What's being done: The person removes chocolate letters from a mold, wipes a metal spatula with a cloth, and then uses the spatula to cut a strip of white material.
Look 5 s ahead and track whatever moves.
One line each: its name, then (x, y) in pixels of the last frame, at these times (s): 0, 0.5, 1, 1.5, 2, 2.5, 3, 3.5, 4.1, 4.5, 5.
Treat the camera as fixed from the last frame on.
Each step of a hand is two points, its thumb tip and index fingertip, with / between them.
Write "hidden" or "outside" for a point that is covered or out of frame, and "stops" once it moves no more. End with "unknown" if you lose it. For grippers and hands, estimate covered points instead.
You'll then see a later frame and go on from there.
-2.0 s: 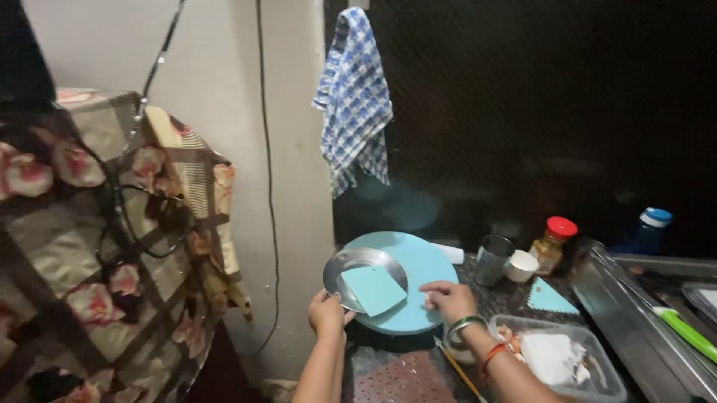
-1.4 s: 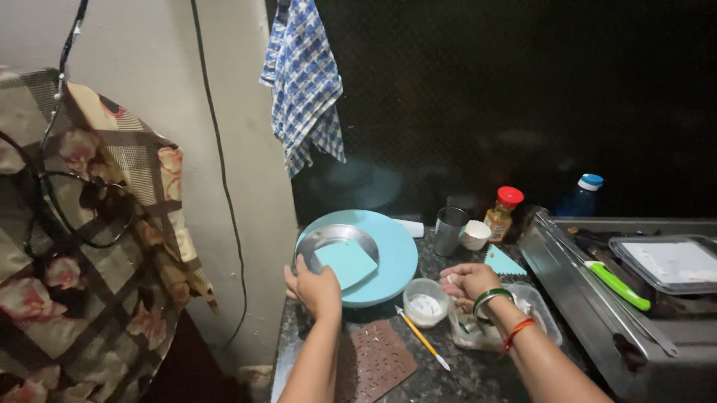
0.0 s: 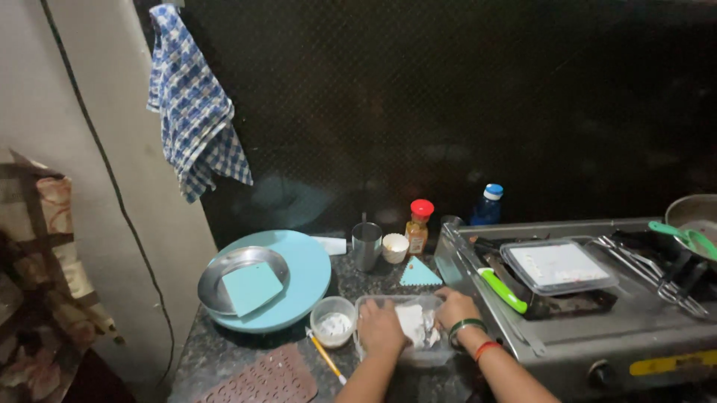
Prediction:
clear rectangular plastic container: (412, 328) (413, 340) (410, 336) (412, 334) (410, 335) (427, 321) stops
small round plastic tub: (333, 321) (333, 321) (333, 321) (333, 321) (333, 321) (341, 312) (355, 265) (344, 262) stops
yellow modelling tool with white tips: (326, 356) (326, 356) (326, 356) (326, 356) (326, 356) (326, 356) (326, 356) (326, 356) (326, 356) (328, 323) (317, 332)
left hand: (409, 339)/(389, 310) (423, 346)/(399, 309) (446, 373)/(419, 314) (449, 368)/(423, 328) (410, 326)/(393, 310) (304, 284)/(302, 278) (262, 277)/(245, 267) (245, 274)/(228, 263) (244, 277)/(232, 268) (263, 291)/(261, 286) (273, 358)/(261, 340)
right hand: (440, 314)/(437, 296) (446, 307)/(445, 308) (450, 306)/(450, 307) (442, 316)/(443, 311) (413, 298)/(411, 295) (356, 324)/(349, 322) (365, 275)/(361, 269) (354, 269)/(346, 268) (321, 306)/(331, 304) (329, 329)/(331, 324) (305, 351)/(317, 335)

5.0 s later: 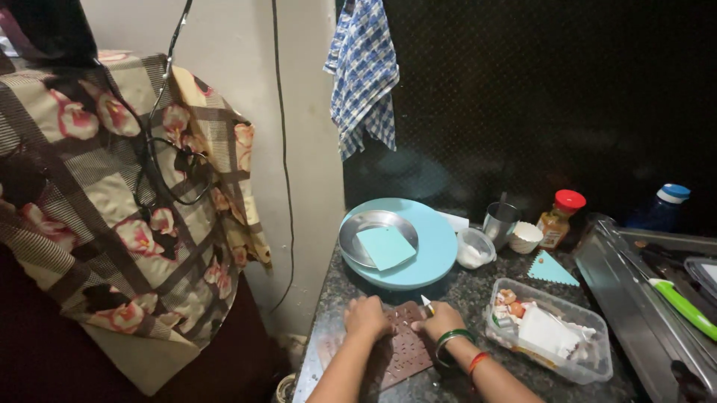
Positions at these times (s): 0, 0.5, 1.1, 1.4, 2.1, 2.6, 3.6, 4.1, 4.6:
clear rectangular plastic container: (547, 330) (547, 330) (547, 330) (547, 330) (547, 330) (527, 345) (523, 365) (523, 363) (520, 360)
yellow modelling tool with white tips: (431, 312) (447, 316) (465, 315) (467, 319) (465, 303) (573, 297) (611, 350) (585, 343) (581, 346)
brown silicone letter mold: (392, 345) (412, 369) (414, 367) (417, 369) (440, 360) (464, 336) (564, 354) (560, 355) (558, 351)
left hand: (386, 323)/(377, 304) (422, 328)/(415, 317) (425, 322)/(425, 316) (421, 320)/(427, 314) (433, 307)/(427, 287) (454, 299)/(454, 286) (524, 311)/(522, 299) (503, 301)/(493, 289) (499, 288)/(485, 284)
right hand: (414, 326)/(426, 315) (427, 321)/(430, 310) (443, 318)/(446, 313) (443, 321)/(447, 313) (473, 311)/(464, 296) (555, 296)/(549, 306) (583, 360)/(599, 365) (575, 363)/(576, 354) (579, 357)/(574, 352)

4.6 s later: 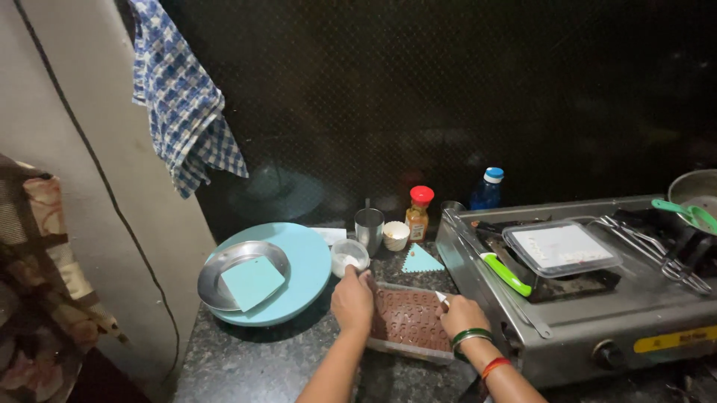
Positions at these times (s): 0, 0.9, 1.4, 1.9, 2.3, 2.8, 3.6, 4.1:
round steel plate: (244, 275) (235, 274) (241, 279) (241, 270) (269, 264) (307, 248) (481, 193) (499, 195)
teal rectangular scraper: (253, 282) (243, 280) (250, 286) (250, 279) (277, 274) (313, 259) (492, 203) (508, 204)
small round plastic tub: (350, 259) (335, 254) (342, 259) (347, 262) (359, 260) (405, 214) (551, 191) (551, 207)
yellow modelling tool with white tips: (445, 302) (352, 262) (349, 262) (396, 274) (412, 273) (469, 252) (630, 209) (622, 221)
brown silicone letter mold: (407, 318) (383, 305) stops
left hand: (368, 274)/(357, 275) (210, 290)/(192, 297) (211, 299)/(202, 306) (206, 292)/(200, 296) (229, 273)/(227, 275) (260, 250)/(257, 250) (439, 195)/(428, 195) (460, 200)/(449, 195)
right hand: (444, 312)/(441, 309) (337, 275)/(339, 271) (347, 268)/(352, 264) (360, 266)/(362, 265) (373, 262)/(373, 261) (416, 217)/(418, 213) (573, 183)/(573, 185) (572, 207)/(570, 206)

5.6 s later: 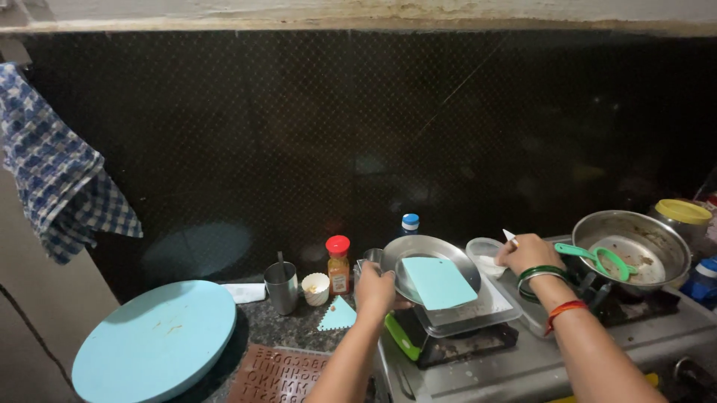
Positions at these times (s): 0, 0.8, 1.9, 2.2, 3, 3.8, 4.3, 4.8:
round steel plate: (430, 270) (387, 275) (172, 345) (159, 346) stops
teal rectangular scraper: (439, 282) (398, 289) (187, 346) (176, 347) stops
clear rectangular plastic container: (322, 397) (322, 397) (322, 397) (322, 397) outside outside (266, 402) (266, 402)
yellow modelling tool with white tips: (515, 243) (421, 239) (284, 380) outside outside stops
brown silicone letter mold: (280, 376) (280, 376) (280, 376) (280, 376) (294, 401) (303, 394) (293, 385) (293, 385)
left hand: (391, 273)/(381, 265) (349, 282)/(339, 279) (145, 373)/(132, 376) (134, 369)/(118, 382) (264, 388)/(259, 377) (269, 392)/(270, 390) (262, 371)/(253, 375) (244, 359)/(241, 352)
right hand: (502, 259)/(502, 258) (411, 247)/(417, 250) (306, 342)/(307, 346) (314, 368)/(327, 359) (366, 376)/(366, 368) (357, 381)/(357, 374) (359, 354)/(361, 352) (361, 327)/(355, 324)

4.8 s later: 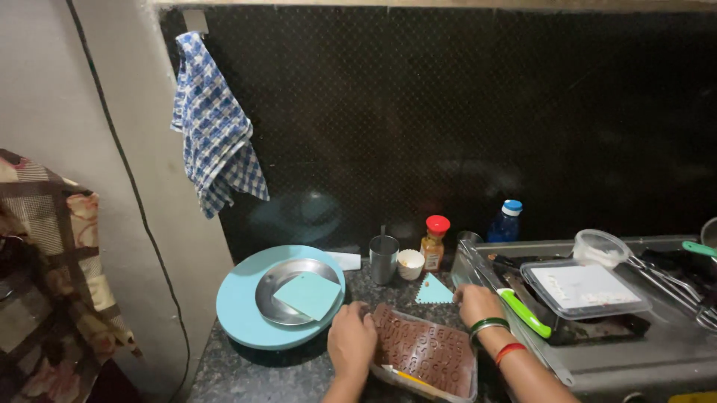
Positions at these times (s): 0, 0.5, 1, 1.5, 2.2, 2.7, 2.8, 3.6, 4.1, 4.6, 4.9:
teal rectangular scraper: (308, 294) (308, 294) (299, 297) (301, 299) (325, 276) (337, 286) (350, 273) (405, 277) (418, 271) (423, 277) (426, 281)
green-handled knife: (512, 301) (512, 301) (512, 301) (512, 301) (512, 301) (512, 301) (512, 301) (512, 301) (512, 301) (512, 301) (505, 268)
left hand: (368, 315)/(363, 308) (316, 320)/(313, 326) (272, 322)/(253, 318) (270, 325)/(257, 316) (337, 264)/(305, 248) (316, 252)/(293, 255) (327, 255)/(324, 271) (404, 303)/(398, 299) (407, 301)/(398, 312) (409, 287)/(405, 287) (411, 290)/(406, 288)
right hand: (465, 302)/(458, 299) (422, 296)/(419, 292) (328, 300)/(342, 287) (327, 305)/(342, 289) (349, 295)/(345, 290) (368, 292)/(364, 283) (382, 284)/(378, 271) (426, 292)/(425, 290) (435, 287)/(434, 286) (510, 291)/(510, 290) (491, 312)/(509, 293)

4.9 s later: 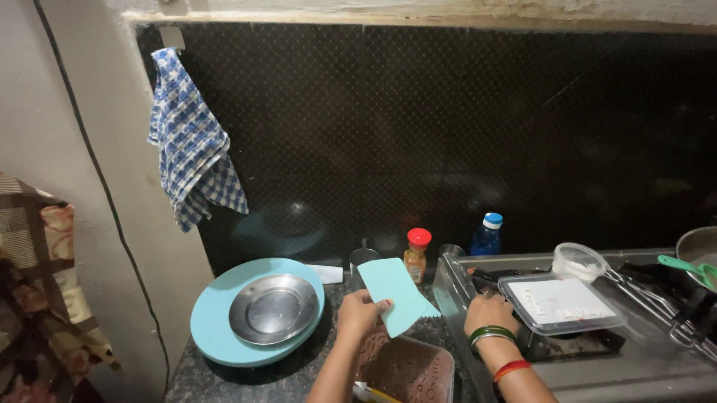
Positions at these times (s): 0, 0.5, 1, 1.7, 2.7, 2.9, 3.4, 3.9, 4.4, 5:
teal rectangular scraper: (392, 294) (388, 297) (402, 302) (469, 319) (468, 311) (459, 305) (459, 305) (459, 305) (459, 305) hidden
green-handled knife: (479, 280) (492, 310) (471, 290) (498, 286) (513, 288) (504, 289) (496, 302) (487, 315) hidden hidden
long flat steel spatula strip: (463, 288) (463, 288) (471, 318) (491, 312) (501, 312) (492, 314) (420, 304) (376, 307) (187, 211) (130, 191)
left hand: (388, 302)/(384, 300) (383, 304)/(379, 302) (398, 305)/(394, 302) (468, 329)/(450, 327) (464, 309)/(449, 314) (446, 297)/(437, 314) (423, 299)/(432, 320) (382, 316)/(401, 317) (217, 219)/(241, 229) (166, 203)/(197, 216)
right hand: (467, 323)/(484, 304) (475, 304)/(480, 301) (477, 297)/(478, 292) (481, 293)/(480, 298) (494, 291)/(489, 299) (486, 293)/(481, 300) (455, 285)/(466, 276) (420, 287)/(421, 282) (258, 189)/(263, 191) (225, 161)/(231, 163)

